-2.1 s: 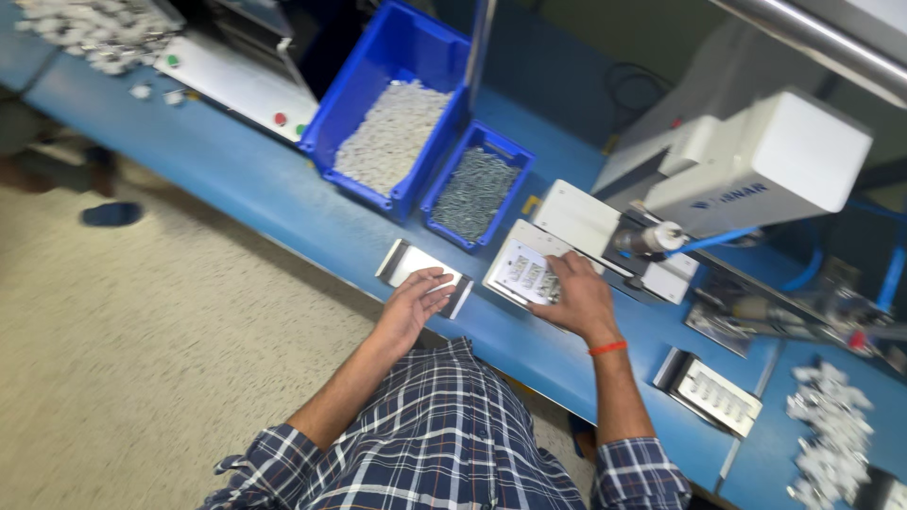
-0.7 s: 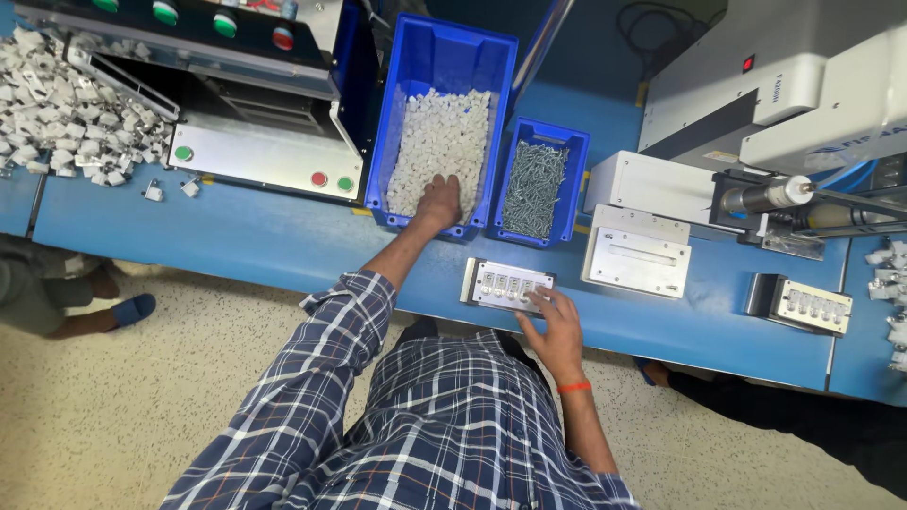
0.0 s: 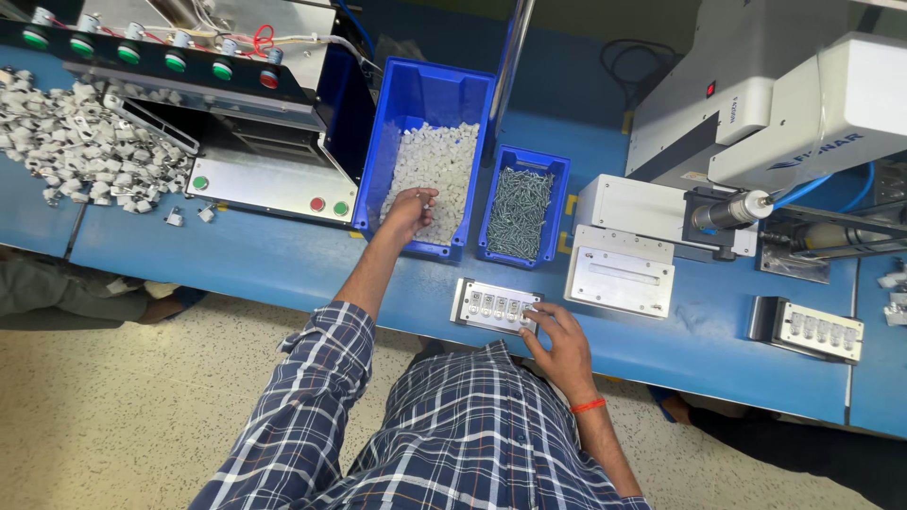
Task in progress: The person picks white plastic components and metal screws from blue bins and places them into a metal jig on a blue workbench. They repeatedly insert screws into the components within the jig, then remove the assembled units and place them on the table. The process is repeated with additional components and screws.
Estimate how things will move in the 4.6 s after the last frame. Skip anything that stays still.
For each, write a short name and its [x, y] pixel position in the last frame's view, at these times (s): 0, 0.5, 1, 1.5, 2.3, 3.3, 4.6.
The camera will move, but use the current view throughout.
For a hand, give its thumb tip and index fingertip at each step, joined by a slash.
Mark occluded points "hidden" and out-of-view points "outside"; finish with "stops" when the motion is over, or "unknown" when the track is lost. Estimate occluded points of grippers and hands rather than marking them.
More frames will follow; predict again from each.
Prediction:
handful of small white plastic components: [424, 213] [467, 292] [467, 303] [467, 313] [479, 316] [468, 321] [479, 313]
left hand: [429, 196]/[437, 193] [462, 266]/[482, 286] [509, 302]/[511, 327] [467, 301]/[482, 308] [477, 310]/[494, 303] [474, 303]/[485, 309] [495, 316]/[499, 309]
right hand: [523, 331]/[527, 313] [515, 326]/[516, 309] [514, 321]/[515, 312] [539, 316]/[541, 311] [534, 307]/[535, 303] [532, 305]/[529, 296] [512, 311]/[510, 302]

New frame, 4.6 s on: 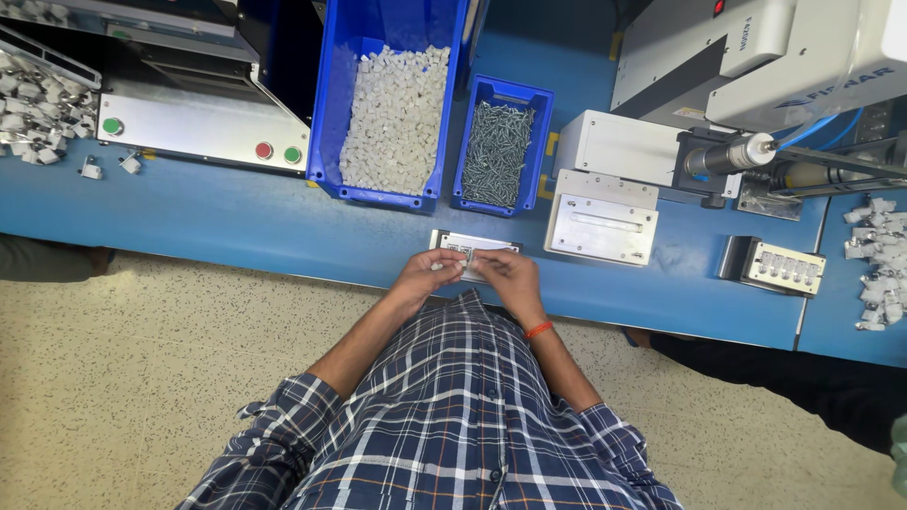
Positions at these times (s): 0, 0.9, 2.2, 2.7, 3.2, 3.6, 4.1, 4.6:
handful of small white plastic components: [442, 265] [429, 264] [446, 256] [423, 255] hidden hidden hidden hidden
left hand: [459, 268]/[463, 260] [431, 262]/[445, 250] [447, 258]/[465, 239] [432, 254]/[437, 248] [429, 257]/[440, 248] [444, 259]/[447, 250] stops
right hand: [478, 264]/[475, 254] [478, 257]/[482, 250] [455, 264]/[452, 251] [472, 257]/[473, 249] [467, 256]/[470, 249] [466, 256]/[468, 248] [488, 263]/[490, 254] [491, 277]/[494, 269]

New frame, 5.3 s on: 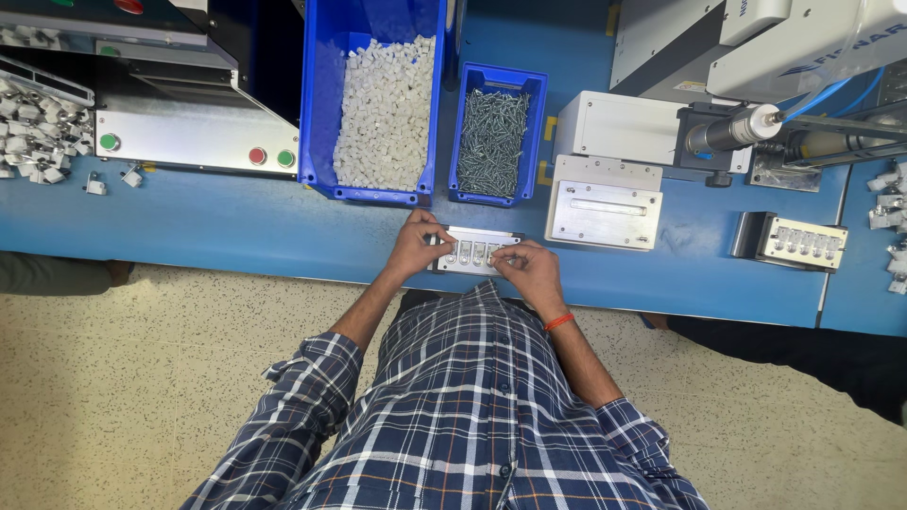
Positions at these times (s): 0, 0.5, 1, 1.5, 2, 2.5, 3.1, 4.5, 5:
bunch of assembled white plastic units: [475, 251] [475, 251] [474, 252] [468, 247] [480, 247] [491, 249] [475, 236] outside hidden
left hand: [451, 250]/[450, 241] [452, 251]/[453, 242] [453, 249]/[451, 240] [453, 245]/[450, 234] [452, 249]/[450, 231] [470, 252]/[466, 234] [434, 221]/[453, 216] outside/[2, 162] [418, 262]/[399, 225]
right hand: [494, 265]/[495, 256] [496, 264]/[496, 255] [494, 265]/[495, 256] [470, 256]/[470, 241] [503, 249]/[506, 231] [515, 254]/[513, 241] [493, 238]/[497, 218] unknown

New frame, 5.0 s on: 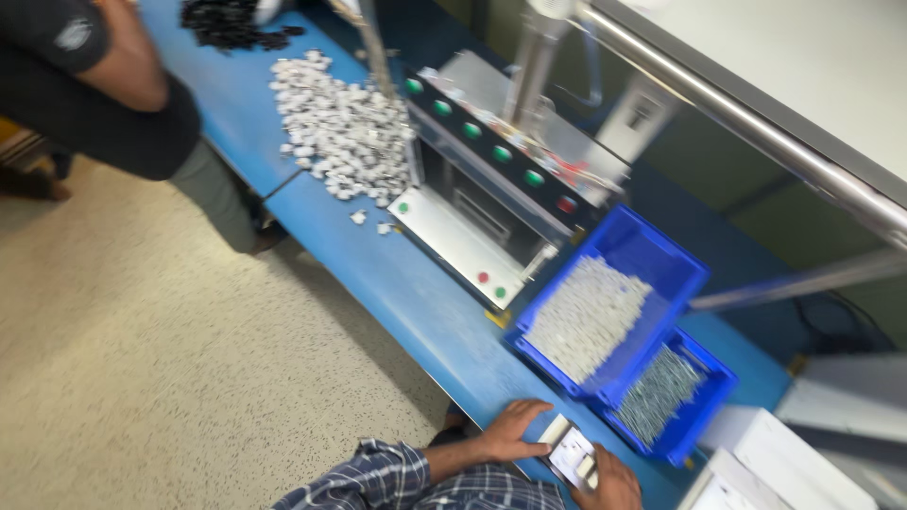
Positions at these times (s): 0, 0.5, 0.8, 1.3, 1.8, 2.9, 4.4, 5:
metal five-slot jig plate: [572, 456] outside outside outside outside stops
left hand: [546, 450]/[549, 407] [571, 471]/[581, 400] [568, 466]/[576, 389] [545, 459]/[553, 384] [548, 467]/[560, 392] [565, 479]/[576, 406] [580, 482]/[582, 429] [750, 419]/[755, 391]
right hand: [575, 486]/[595, 444] outside outside outside outside outside outside outside

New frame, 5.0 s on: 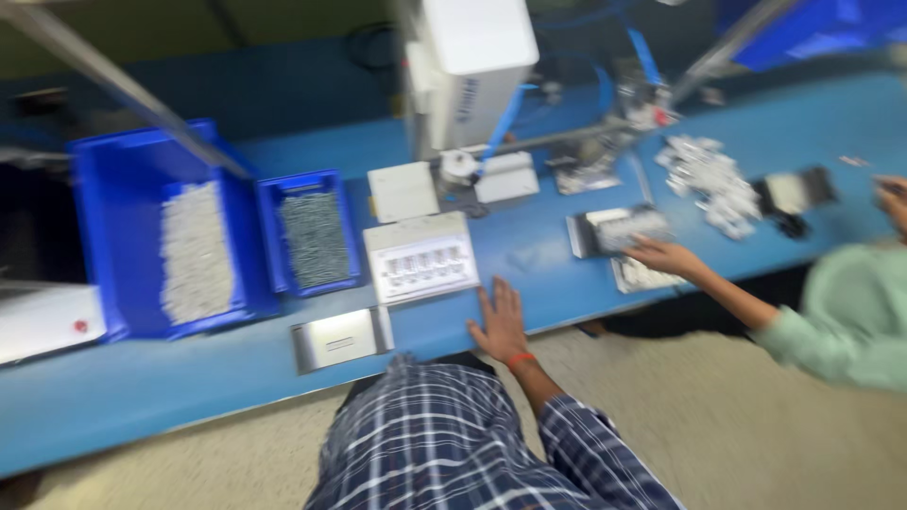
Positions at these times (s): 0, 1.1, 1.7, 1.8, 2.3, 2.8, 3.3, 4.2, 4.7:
left hand: [209, 272]/[171, 256] [182, 197]/[164, 180] [114, 220]/[98, 202] [84, 237]/[67, 218] [76, 271]/[58, 252] [295, 227]/[296, 216] [349, 264]/[361, 249] [335, 236]/[344, 230] [335, 251]/[345, 248]

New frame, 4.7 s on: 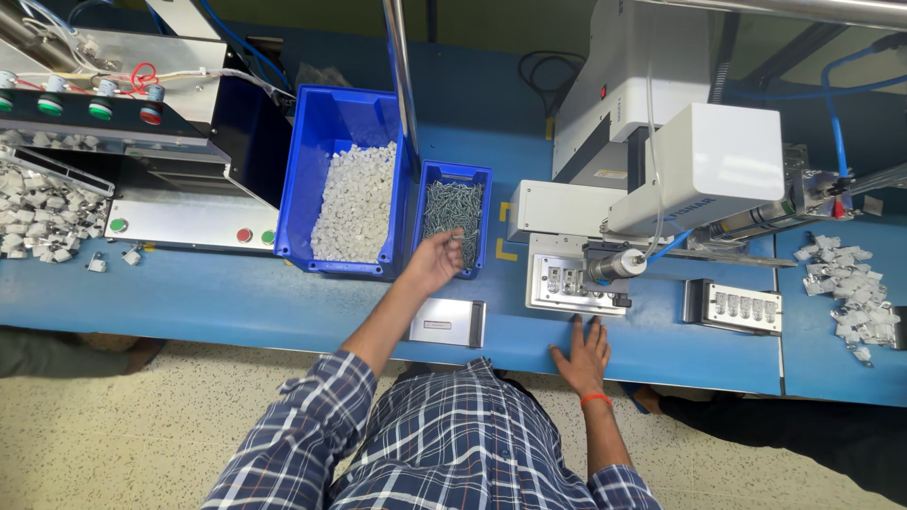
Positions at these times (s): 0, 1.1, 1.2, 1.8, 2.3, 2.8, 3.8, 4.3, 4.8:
handful of metal screws: [451, 248] [498, 332] [490, 340] [484, 325] [513, 325] [521, 321] [519, 312] [519, 310] [498, 316]
single metal screw: hidden [510, 329] [511, 333] [516, 338] [553, 328] [562, 329] [547, 321] hidden hidden
left hand: [451, 232]/[460, 232] [498, 325]/[506, 331] [497, 324]/[509, 332] [480, 314]/[499, 315] [506, 314]/[526, 302] [513, 309]/[533, 299] [513, 300]/[536, 293] [510, 296]/[535, 290] [492, 301]/[514, 294]
right hand: [553, 347]/[579, 315] [516, 337]/[513, 332] [521, 341]/[518, 336] [524, 337]/[524, 334] [560, 330]/[560, 324] [571, 332]/[572, 326] [552, 327]/[556, 320] [528, 324]/[530, 315] [501, 335]/[496, 325]

